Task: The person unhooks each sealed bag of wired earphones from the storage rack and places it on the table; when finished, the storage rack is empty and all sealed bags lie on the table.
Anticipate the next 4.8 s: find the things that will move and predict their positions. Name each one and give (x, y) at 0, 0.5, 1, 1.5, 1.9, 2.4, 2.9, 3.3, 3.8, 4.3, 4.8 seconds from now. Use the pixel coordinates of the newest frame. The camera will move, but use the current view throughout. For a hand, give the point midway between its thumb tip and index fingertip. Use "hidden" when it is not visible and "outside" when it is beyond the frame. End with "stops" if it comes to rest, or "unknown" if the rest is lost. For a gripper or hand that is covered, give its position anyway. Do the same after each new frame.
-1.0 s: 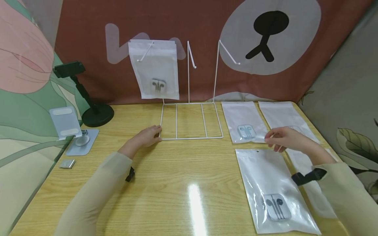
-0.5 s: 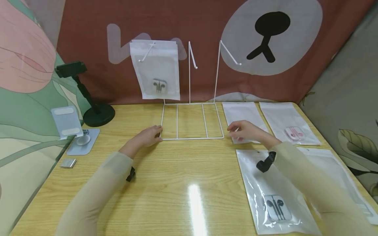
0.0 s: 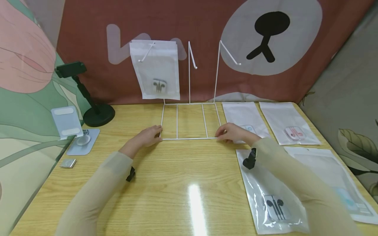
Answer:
frosted white bag of black earphones: (156, 70) (156, 70) (156, 70) (155, 70) (156, 70) (153, 72) (154, 76) (154, 81) (150, 91) (148, 96) (147, 95)
left hand: (164, 133) (160, 118) (137, 73) (138, 70) (139, 71) (145, 75) (141, 72) (138, 76) (132, 85) (129, 92) (127, 93)

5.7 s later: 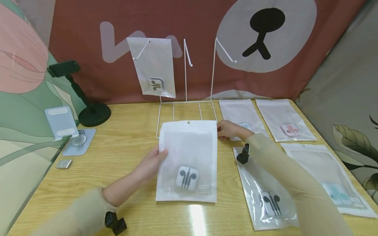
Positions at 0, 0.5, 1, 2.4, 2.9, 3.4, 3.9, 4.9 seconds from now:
frosted white bag of black earphones: (187, 161) (198, 177) (202, 182) (210, 180) stops
left hand: (170, 148) (182, 164) (183, 173) (166, 116) (140, 71) (136, 73) (139, 76) (138, 72)

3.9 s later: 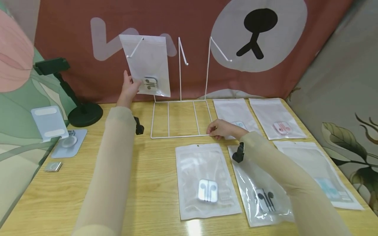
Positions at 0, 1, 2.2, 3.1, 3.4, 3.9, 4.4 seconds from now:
glossy clear bag of black earphones: (147, 66) (146, 70) (142, 86) (136, 107) (144, 135) (146, 158) hidden
left hand: (133, 75) (132, 71) (126, 90) (117, 106) (124, 127) (128, 146) unknown

